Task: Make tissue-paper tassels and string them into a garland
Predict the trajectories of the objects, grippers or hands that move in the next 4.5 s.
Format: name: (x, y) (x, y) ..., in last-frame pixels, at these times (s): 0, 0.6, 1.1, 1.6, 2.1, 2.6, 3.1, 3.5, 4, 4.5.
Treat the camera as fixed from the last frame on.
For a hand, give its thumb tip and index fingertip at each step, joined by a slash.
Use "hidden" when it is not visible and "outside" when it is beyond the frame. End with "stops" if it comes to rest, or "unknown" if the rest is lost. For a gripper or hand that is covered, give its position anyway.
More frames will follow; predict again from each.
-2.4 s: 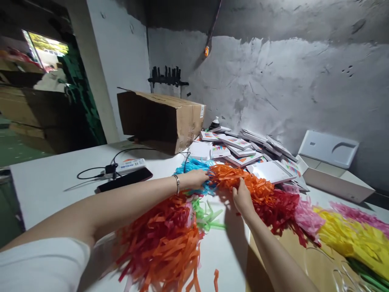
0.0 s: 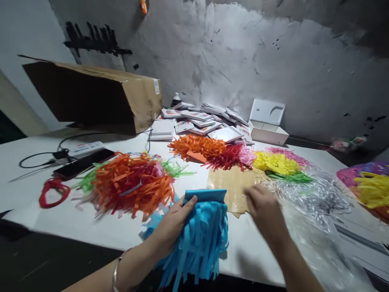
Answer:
stack of blue fringed tissue paper: (198, 235) (193, 246) (196, 247) (195, 245) (196, 245) (195, 245) (195, 244) (197, 246) (198, 247) (199, 243)
left hand: (200, 196)/(204, 196) (206, 218)/(210, 206) (204, 213)/(207, 205) (203, 212)/(205, 206) (202, 214)/(205, 207) (202, 214)/(204, 207) (204, 216)/(206, 207) (203, 221)/(213, 206) (208, 210)/(217, 202) (213, 207)/(215, 206)
right hand: (244, 197)/(241, 197) (216, 224)/(212, 219) (217, 218)/(211, 213) (217, 219)/(211, 216) (218, 216)/(208, 214) (214, 219)/(207, 219) (215, 217)/(207, 213) (220, 213)/(210, 208) (221, 209)/(216, 197) (230, 203)/(223, 202)

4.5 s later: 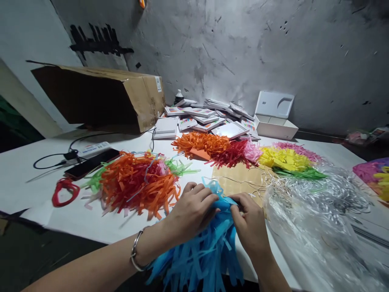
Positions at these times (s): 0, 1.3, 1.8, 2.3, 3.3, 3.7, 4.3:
stack of blue fringed tissue paper: (204, 242) (167, 144) (166, 147) stops
blue fringed tissue sheet: hidden (230, 198) (225, 202) (215, 213) (224, 207) (214, 213) (211, 209)
left hand: (216, 207)/(218, 206) (160, 115)/(161, 113) (227, 213)/(235, 196) (228, 186)/(219, 192) (193, 194)/(195, 191) (206, 229)/(214, 227) (204, 224)/(214, 224)
right hand: (234, 202)/(226, 201) (222, 193)/(211, 188) unknown

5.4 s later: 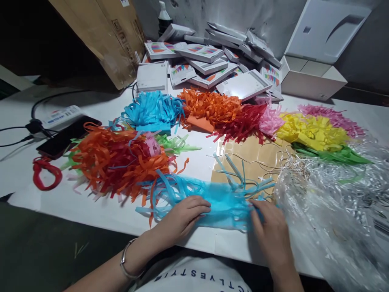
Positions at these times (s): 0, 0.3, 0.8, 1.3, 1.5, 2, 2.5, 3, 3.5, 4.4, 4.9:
blue fringed tissue sheet: (218, 204) (213, 201) (215, 204) (211, 204) (214, 206) (213, 210) (210, 209) (214, 213) (217, 215) (217, 217) (215, 213)
left hand: (202, 213)/(213, 214) (202, 213)/(213, 213) (204, 192)/(203, 197) (199, 187)/(203, 188) (207, 197)/(212, 188) (204, 208)/(205, 210) (203, 200)/(200, 201) (209, 206)/(208, 212) (208, 205)/(209, 207) (207, 204)/(207, 208) (214, 201)/(210, 205)
right hand: (255, 208)/(249, 202) (231, 222)/(219, 211) (225, 192)/(224, 198) (220, 205)/(214, 201) (220, 204)/(216, 201) (222, 210)/(219, 208) (222, 208)/(215, 205) (227, 213)/(220, 216) (228, 204)/(225, 207) (232, 207)/(230, 211) (222, 207)/(219, 209)

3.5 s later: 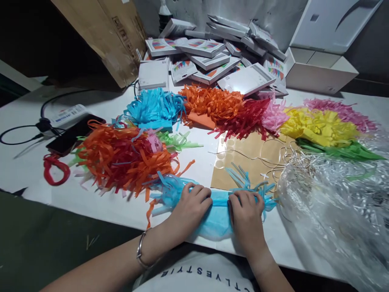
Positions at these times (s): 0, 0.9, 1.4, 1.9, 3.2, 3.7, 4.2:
blue fringed tissue sheet: (219, 211) (219, 212) (216, 209) (214, 209) (217, 211) (226, 205) (242, 206)
left hand: (209, 201)/(211, 203) (209, 200)/(209, 203) (216, 197)/(212, 201) (210, 192)/(213, 198) (216, 197)/(211, 203) (220, 216)/(225, 212) (213, 202)/(215, 182)
right hand: (229, 200)/(226, 203) (233, 203)/(231, 207) (224, 203)/(220, 205) (223, 198)/(224, 202) (224, 200)/(221, 205) (236, 192)/(230, 195) outside/(387, 215)

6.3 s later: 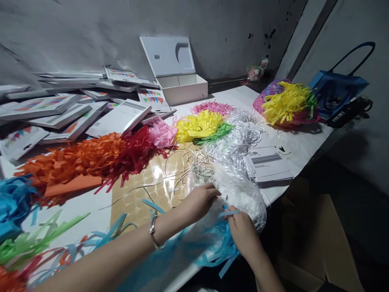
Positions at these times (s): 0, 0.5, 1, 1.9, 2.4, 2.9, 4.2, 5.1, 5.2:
blue fringed tissue sheet: (173, 255) (170, 260) (103, 274) outside outside outside outside outside (79, 279)
left hand: (213, 198)/(220, 203) (215, 197)/(212, 204) (164, 231)/(165, 239) (116, 274)/(132, 274) (114, 270)/(129, 273) (120, 274)/(135, 275) (119, 282)/(127, 291) unknown
right hand: (229, 210)/(225, 221) (229, 212)/(224, 222) (176, 240)/(174, 257) (137, 274)/outside (137, 276)/(120, 285) (138, 276)/(131, 287) (137, 281)/outside outside outside

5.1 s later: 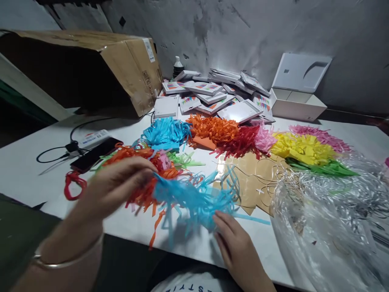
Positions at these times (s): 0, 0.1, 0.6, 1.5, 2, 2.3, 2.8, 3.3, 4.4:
blue fringed tissue sheet: (211, 209) (206, 198) (212, 202) (224, 214) (223, 216) (223, 212) (225, 212) (222, 215) (219, 218)
blue fringed tissue sheet: (177, 195) (156, 177) (147, 163) stops
left hand: (153, 173)/(156, 174) (129, 149)/(132, 148) (204, 218)/(211, 214) (209, 225)/(217, 228) (213, 227)/(217, 232) (216, 205)/(212, 213) (218, 201)/(213, 210) (212, 216)/(220, 220) (215, 216)/(216, 221)
right hand: (222, 232)/(214, 216) (214, 229)/(206, 214) (237, 217)/(238, 204) (271, 219)/(274, 211) (233, 232)/(228, 234) (234, 212)/(231, 218) (237, 215)/(231, 209) (228, 224)/(223, 222) (222, 222)/(220, 224)

